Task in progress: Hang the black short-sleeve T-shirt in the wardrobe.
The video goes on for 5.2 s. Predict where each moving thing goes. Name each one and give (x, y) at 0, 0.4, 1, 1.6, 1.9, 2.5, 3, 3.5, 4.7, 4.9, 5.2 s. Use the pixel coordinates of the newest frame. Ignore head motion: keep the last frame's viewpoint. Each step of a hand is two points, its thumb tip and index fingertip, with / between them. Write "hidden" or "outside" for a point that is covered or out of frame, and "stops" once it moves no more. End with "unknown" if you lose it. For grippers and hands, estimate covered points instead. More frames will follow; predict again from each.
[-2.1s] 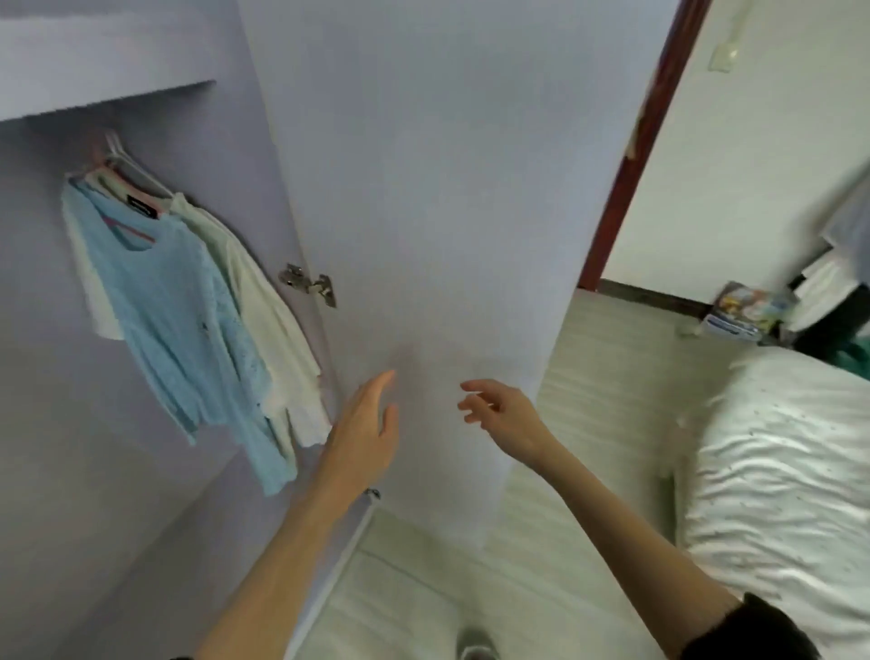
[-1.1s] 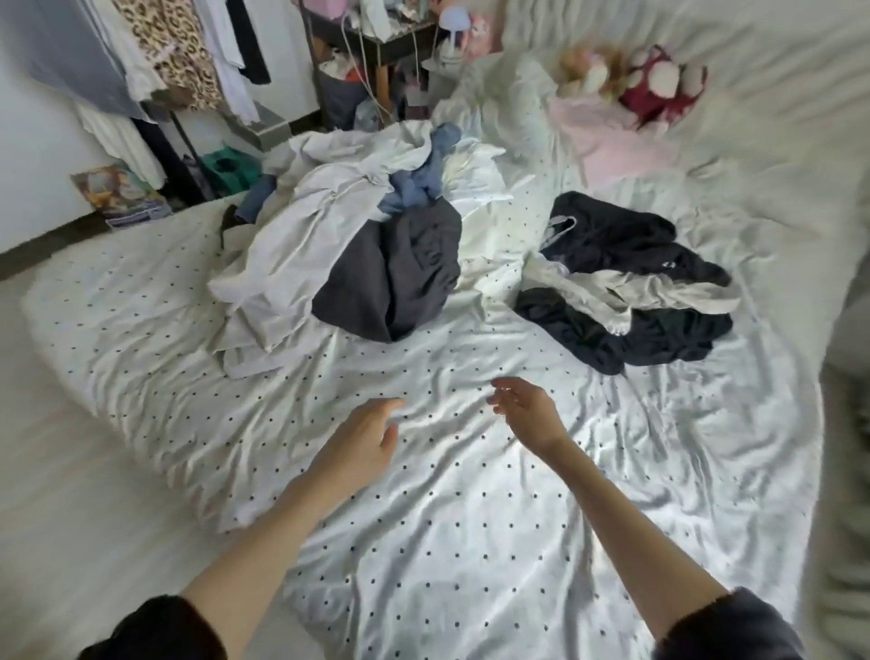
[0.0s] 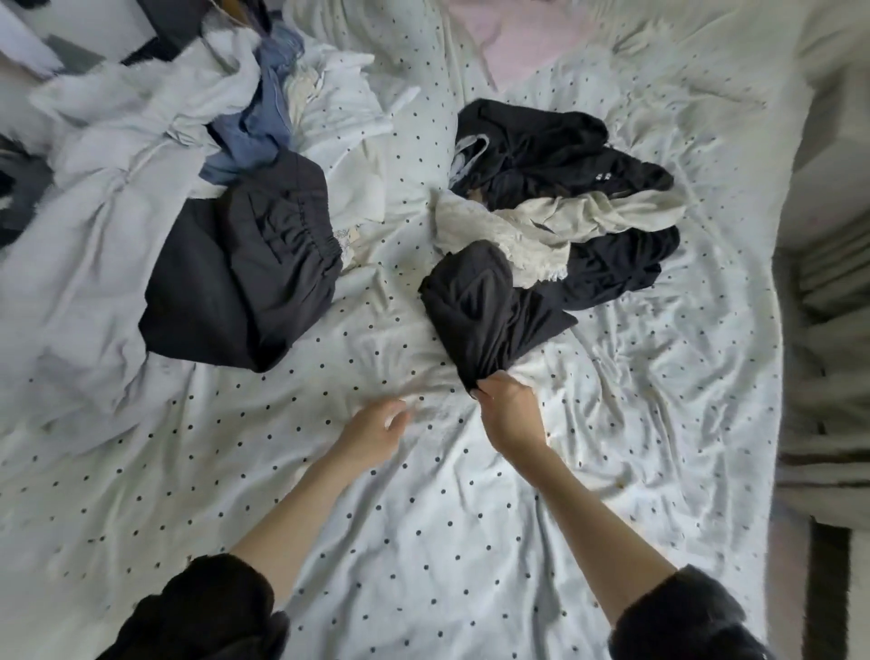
black short-sleeve T-shirt: (487, 313) (468, 479) (448, 531) (446, 546) (442, 559) (443, 546) (257, 650) hidden hidden hidden hidden
left hand: (407, 410)/(408, 396) (420, 511)/(406, 510) (390, 568)/(393, 530) (361, 648)/(369, 641) (325, 632)/(336, 603) (336, 658)/outside outside unknown
right hand: (479, 389)/(489, 416) (447, 601)/(475, 635) (438, 503)/(467, 447) (498, 581)/(493, 582) outside/(392, 634) (343, 595)/(308, 571) (199, 637)/(216, 587) unknown

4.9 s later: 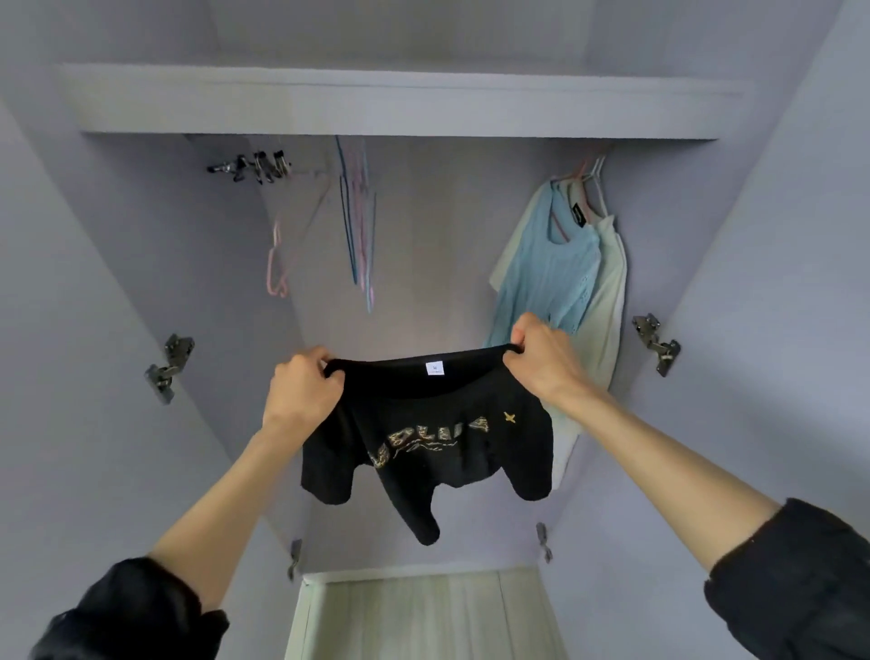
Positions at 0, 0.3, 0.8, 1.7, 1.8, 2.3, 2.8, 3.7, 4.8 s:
black short-sleeve T-shirt: (426, 433) (384, 407) (299, 373) (318, 364) (310, 365) (273, 366) (324, 369) (317, 370) (376, 420)
light blue hanger: (371, 245) (371, 245) (371, 245) (359, 218) (357, 221) (352, 224) (352, 226) (385, 232) (488, 372)
left hand: (330, 368)/(336, 367) (301, 338)/(307, 338) (303, 302)/(311, 301) (286, 298)/(294, 295) (284, 299)/(293, 296) (257, 308)/(268, 295) (309, 304)/(316, 292) (311, 304)/(320, 298) (355, 346)/(352, 350)
right hand: (512, 347)/(511, 341) (450, 335)/(441, 331) (370, 251)/(368, 261) (322, 247)/(326, 256) (315, 243)/(320, 257) (299, 234)/(298, 241) (324, 232)/(325, 250) (380, 233)/(367, 228) (494, 330)/(499, 354)

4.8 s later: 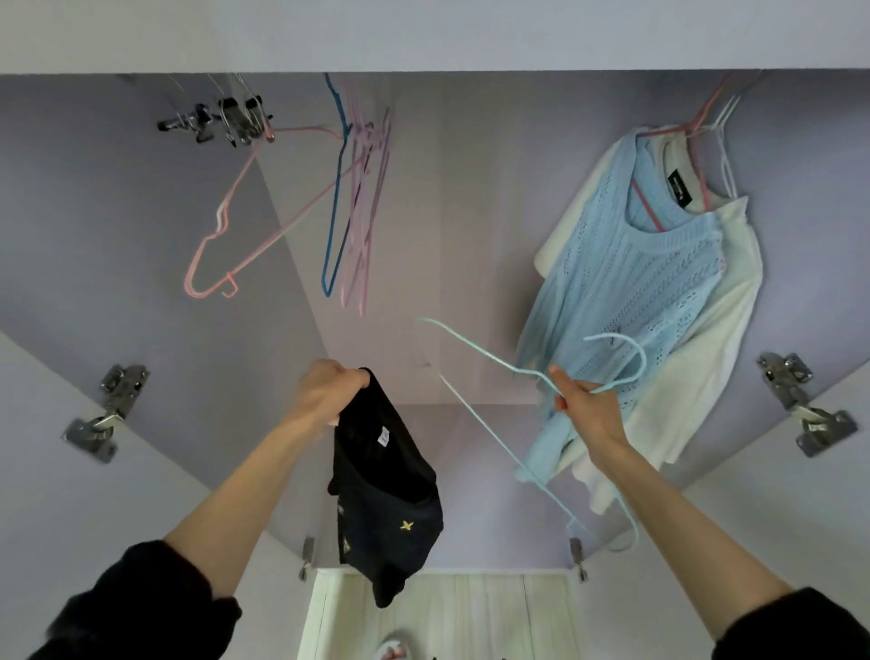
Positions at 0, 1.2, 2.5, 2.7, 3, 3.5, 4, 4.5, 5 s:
black short-sleeve T-shirt: (385, 490) (422, 448) (394, 445) (410, 436) (418, 433) (449, 444) (448, 431) (462, 461) (519, 468)
light blue hanger: (537, 415) (488, 377) (348, 342) (381, 346) (401, 343) (433, 329) (426, 329) (480, 369) (576, 332)
left hand: (359, 382)/(356, 389) (451, 348)/(455, 342) (290, 345)/(302, 338) (326, 350)/(341, 346) (363, 345)/(376, 341) (350, 358)/(355, 346) (355, 347)/(369, 346) (419, 370)/(426, 369) (470, 339)/(497, 323)
right hand: (551, 365)/(558, 406) (476, 306)/(485, 344) (535, 405)/(539, 401) (514, 386)/(523, 387) (474, 376)/(465, 332) (529, 360)/(536, 359) (545, 359)/(555, 356) (500, 372)/(489, 372) (583, 346)/(569, 346)

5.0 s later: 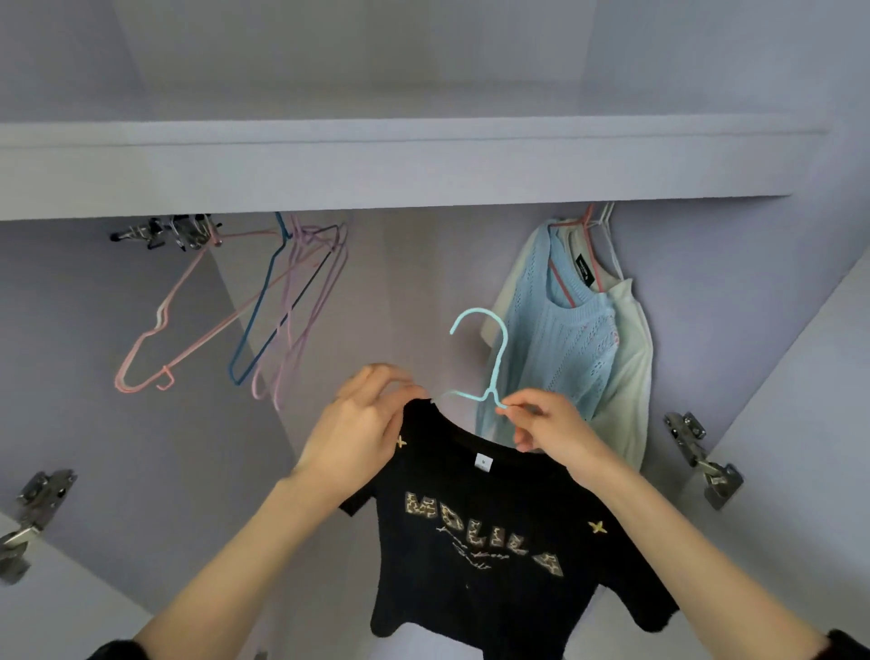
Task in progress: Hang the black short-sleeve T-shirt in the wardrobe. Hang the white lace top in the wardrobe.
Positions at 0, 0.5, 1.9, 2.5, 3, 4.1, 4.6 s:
black short-sleeve T-shirt: (483, 538) (495, 409) (518, 364) (518, 364) hidden hidden hidden
light blue hanger: (487, 397) (541, 280) (546, 239) hidden hidden hidden hidden
left hand: (394, 409)/(419, 392) (378, 283)/(413, 187) (469, 401)/(486, 346) outside unknown
right hand: (505, 408)/(494, 409) (530, 299)/(527, 292) (592, 366)/(579, 345) unknown

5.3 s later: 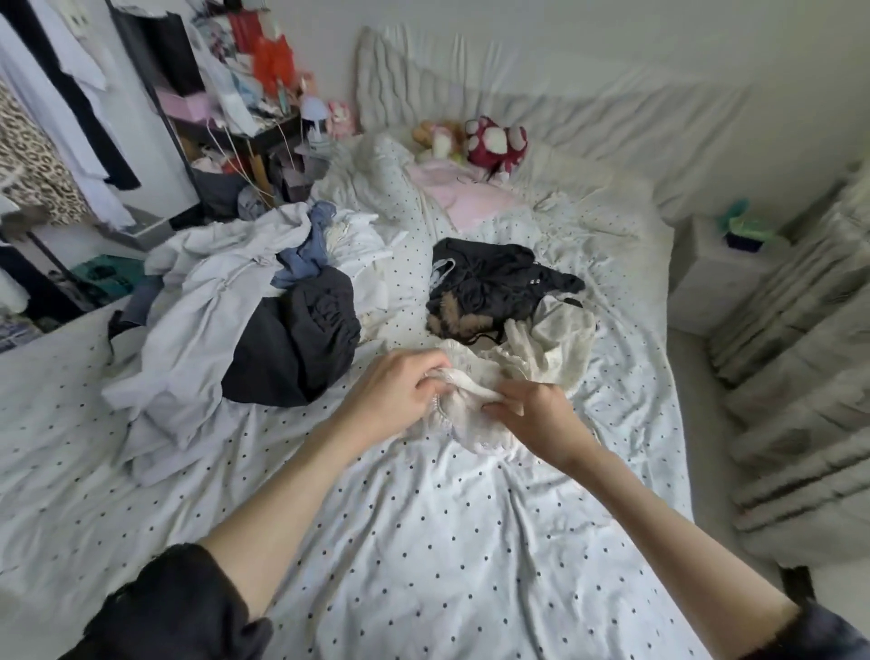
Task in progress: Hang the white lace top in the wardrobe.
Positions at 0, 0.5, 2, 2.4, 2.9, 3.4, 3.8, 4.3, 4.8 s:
white lace top: (496, 381) (404, 416) (444, 438) (470, 394) (316, 338) hidden hidden hidden hidden
left hand: (433, 377)/(444, 378) (284, 329)/(287, 316) (466, 356)/(467, 352) (431, 340)/(426, 301) (79, 189)/(107, 191) unknown
right hand: (486, 400)/(496, 405) (465, 387)/(462, 384) (449, 396)/(472, 394) (462, 294)/(458, 304) (241, 116)/(227, 109) unknown

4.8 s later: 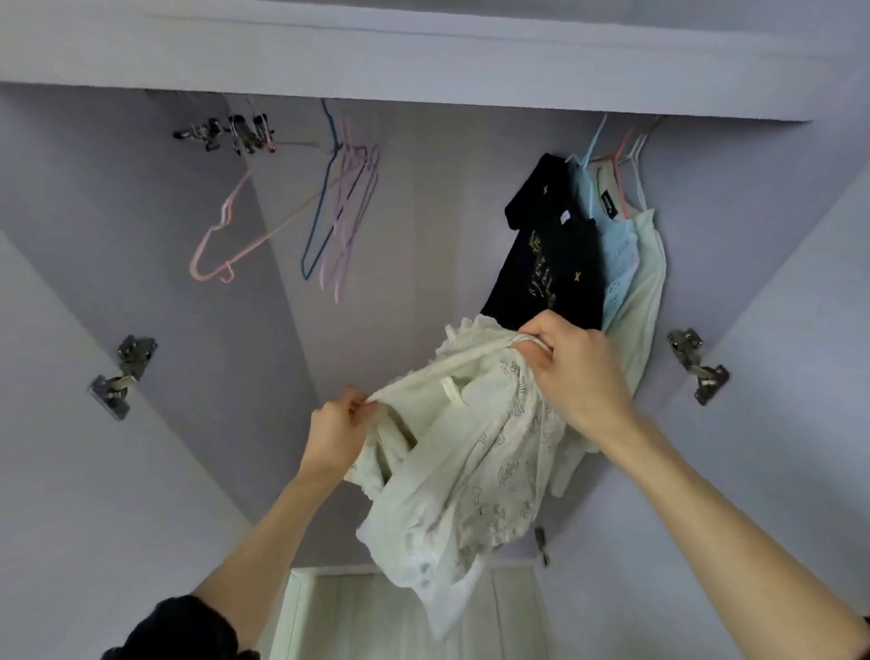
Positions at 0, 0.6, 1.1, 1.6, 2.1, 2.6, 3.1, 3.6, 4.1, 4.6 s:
white lace top: (455, 456) (374, 389) (350, 377) (282, 396) (269, 413) (331, 407) (359, 414) (330, 437) (333, 408) (356, 391)
pink hanger: (353, 218) (353, 218) (353, 218) (349, 214) (389, 210) (448, 291) (447, 362) (460, 388) (426, 377) (416, 374)
left hand: (371, 399)/(365, 409) (333, 380)/(319, 376) (252, 325)/(250, 330) (280, 319)/(284, 316) (263, 330)/(271, 327) (302, 345)/(310, 342) (334, 340)/(335, 341) (315, 339)/(310, 343) (338, 317)/(336, 311) (374, 344)/(375, 331)
right hand: (513, 334)/(514, 335) (462, 281)/(470, 283) (412, 287)/(421, 292) (336, 209)/(332, 222) (386, 205)/(372, 193) (453, 290)/(461, 327) (468, 324)/(473, 363) (493, 342)/(502, 384) (415, 324)/(438, 357) (415, 312)/(419, 361)

